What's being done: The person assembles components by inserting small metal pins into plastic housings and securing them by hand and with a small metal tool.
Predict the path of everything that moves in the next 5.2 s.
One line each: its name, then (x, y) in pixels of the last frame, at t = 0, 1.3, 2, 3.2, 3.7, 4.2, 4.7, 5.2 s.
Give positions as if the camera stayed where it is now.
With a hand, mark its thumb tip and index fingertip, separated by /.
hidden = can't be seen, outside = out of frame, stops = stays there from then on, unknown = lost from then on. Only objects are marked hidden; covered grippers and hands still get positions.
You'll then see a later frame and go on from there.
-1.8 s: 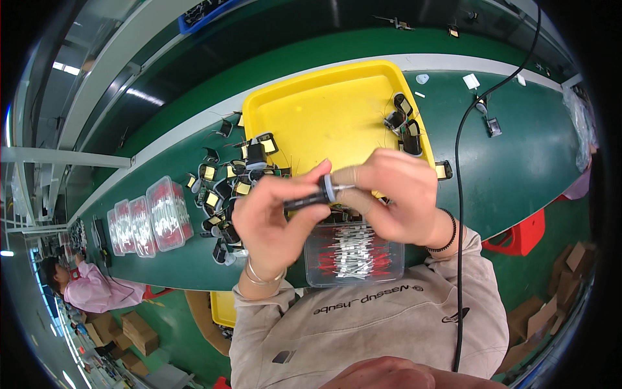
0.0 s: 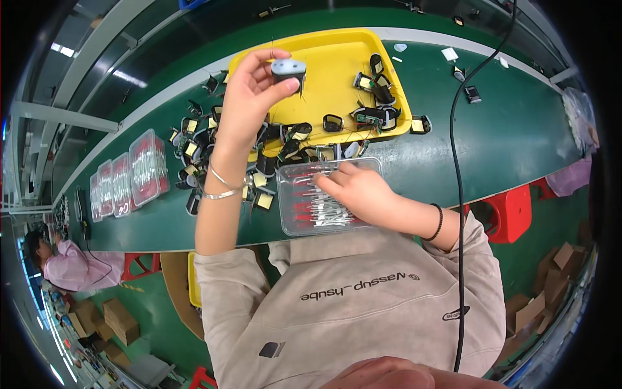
black housing with grey cap: (288, 74) (307, 129) (316, 114) (315, 117) stops
metal pin with red wires: hidden (342, 83) (390, 68) (365, 125) (366, 132) (363, 141) (366, 146) (369, 141)
left hand: (298, 81)/(287, 54) (295, 155)/(326, 118) (322, 128)/(316, 95) (311, 122)/(306, 95) (306, 121)/(305, 93) (314, 122)/(304, 93) stops
right hand: (341, 188)/(326, 176) (346, 82)/(333, 32) (375, 82)/(383, 62) (346, 131)/(340, 103) (336, 144)/(337, 106) (350, 135)/(342, 111) (350, 139)/(348, 117) (348, 135)/(344, 111)

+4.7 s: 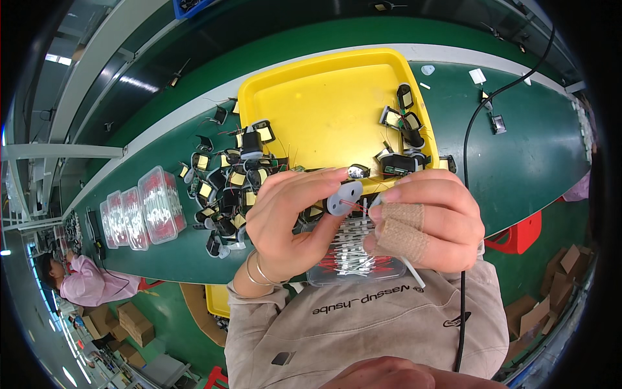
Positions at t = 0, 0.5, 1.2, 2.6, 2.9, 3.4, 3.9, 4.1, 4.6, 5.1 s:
black housing with grey cap: (344, 198) (344, 199) (347, 205) (342, 203) (336, 210) (334, 207) (337, 224) (334, 230) (325, 173) (300, 31)
metal pin with red wires: (401, 257) (405, 254) (413, 243) (400, 254) (376, 197) (368, 203) (359, 223) (354, 229) (364, 164) (313, 25)
left hand: (340, 197)/(335, 180) (341, 200)/(334, 181) (340, 201)/(337, 186) (331, 203)/(329, 188) (342, 217)/(332, 183) (348, 215)/(326, 206) (351, 235)/(320, 228) (347, 237)/(318, 229) (341, 175)/(325, 159) (320, 45)/(311, 26)
right hand: (385, 238)/(388, 228) (383, 235)/(385, 223) (387, 228)/(381, 215) (382, 237)/(377, 223) (366, 242)/(368, 187) (374, 206)/(376, 182) (384, 228)/(368, 205) (375, 232)/(360, 210) (378, 162)/(380, 148) (504, 102)/(517, 54)

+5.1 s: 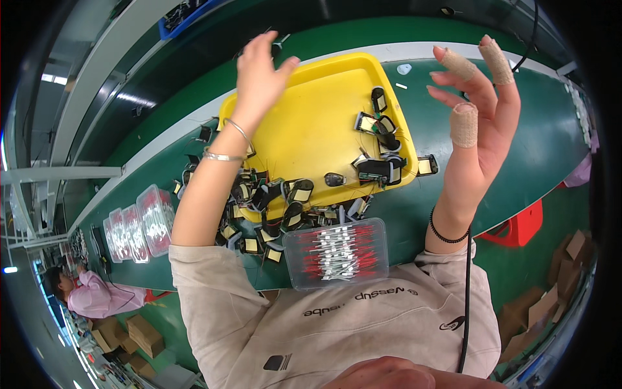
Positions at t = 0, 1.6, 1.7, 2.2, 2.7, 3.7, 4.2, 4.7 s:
black housing with grey cap: (272, 47) hidden hidden hidden (291, 76) stops
black housing with grey cap: (366, 124) (261, 193) (259, 193) (268, 200) (284, 233) (309, 206) (311, 215) (311, 218)
metal pin with red wires: (284, 39) hidden hidden hidden (301, 65) stops
metal pin with red wires: hidden hidden hidden hidden (377, 179) (379, 192) (381, 201) (375, 216)
left hand: (292, 58)/(282, 41) (244, 190)/(268, 165) (232, 192)/(271, 163) (283, 228)/(270, 179) (292, 275)/(300, 217) (326, 209)/(306, 180) (327, 213)/(305, 197) (326, 215)/(305, 200)
right hand: (462, 99)/(479, 41) (361, 244)/(345, 230) (358, 244)/(340, 230) (358, 248)/(331, 228) (362, 196)/(366, 140) (348, 210)/(357, 169) (348, 209)/(353, 174) (337, 224)/(338, 196)

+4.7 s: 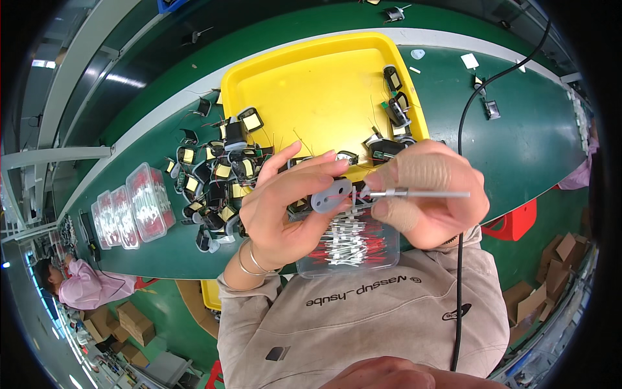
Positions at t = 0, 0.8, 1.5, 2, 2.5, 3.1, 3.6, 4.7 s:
black housing with grey cap: (329, 196) (328, 200) (330, 202) (329, 200) (333, 210) (313, 205) (318, 212) (260, 23)
metal pin with red wires: (413, 194) (405, 246) (408, 240) (409, 238) (395, 239) (351, 195) (344, 209) (285, 1)
left hand: (346, 194)/(327, 175) (334, 193)/(323, 180) (335, 195)/(322, 181) (335, 196)/(323, 180) (336, 202)/(327, 185) (342, 207)/(313, 189) (335, 218)/(310, 205) (266, 34)/(260, 25)
right hand: (367, 203)/(375, 169) (359, 231)/(368, 214) (360, 233)/(369, 207) (361, 232)/(370, 207) (359, 225)/(353, 207) (362, 203)/(358, 180) (366, 209)/(355, 194) (467, 71)/(465, 25)

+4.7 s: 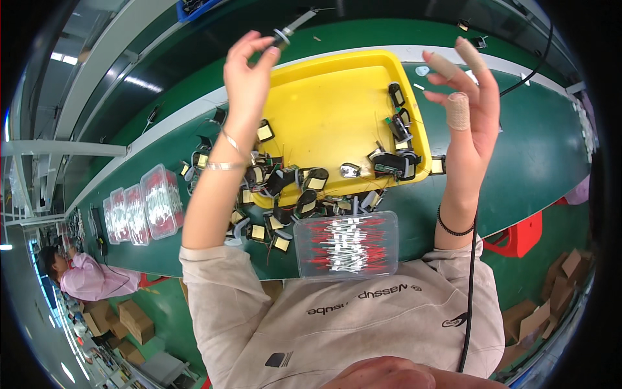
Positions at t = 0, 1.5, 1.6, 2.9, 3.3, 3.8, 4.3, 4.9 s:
black housing with grey cap: (278, 40) hidden hidden (297, 36) stops
black housing with grey cap: (397, 94) (371, 99) (363, 103) (316, 245) (313, 221) (324, 182) (331, 188) (328, 188)
metal pin with red wires: (301, 20) hidden hidden (315, 27) (315, 27) (315, 27) (315, 27) hidden
metal pin with red wires: hidden hidden hidden (406, 168) (366, 170) (409, 182) (400, 192) (387, 239)
left hand: (283, 50)/(278, 41) (378, 70)/(370, 62) (368, 64)/(361, 60) (333, 245)/(350, 209) (325, 238)/(342, 204) (336, 193)/(333, 161) (336, 196)/(333, 170) (328, 195)/(327, 172)
right hand: (457, 88)/(458, 45) (398, 238)/(392, 228) (374, 239)/(369, 228) (393, 191)/(388, 109) (352, 193)/(332, 133) (380, 188)/(390, 160) (361, 203)/(364, 178) (351, 228)/(357, 212)

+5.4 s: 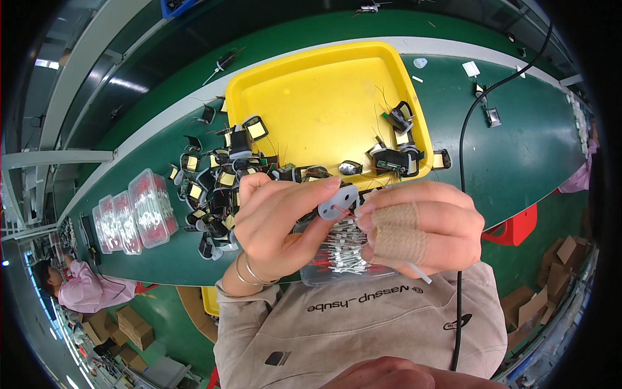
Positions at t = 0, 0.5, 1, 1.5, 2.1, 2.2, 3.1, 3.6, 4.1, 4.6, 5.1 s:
black housing with grey cap: (337, 202) (338, 205) (336, 202) (338, 200) (337, 201) (337, 201) (321, 229) (318, 204) (308, 207) (307, 183) (314, 82)
metal pin with red wires: (400, 258) (403, 259) (398, 264) (400, 239) (406, 233) (405, 238) (375, 226) (348, 200) (336, 202) (356, 170) (344, 71)
left hand: (327, 202)/(330, 179) (329, 206)/(331, 182) (326, 204)/(327, 183) (321, 201)/(328, 179) (317, 203)/(329, 178) (317, 204)/(327, 179) (347, 247)/(299, 226) (333, 215)/(304, 201) (320, 217)/(301, 199) (323, 193)/(303, 174) (321, 79)/(315, 65)
right hand: (382, 241)/(369, 230) (364, 245)/(376, 232) (377, 249)/(369, 237) (379, 230)/(365, 216) (364, 235)/(373, 213) (364, 236)/(372, 214) (363, 254)/(361, 197) (365, 203)/(360, 181) (358, 206)/(341, 194) (346, 171)/(347, 140) (417, 89)/(411, 71)

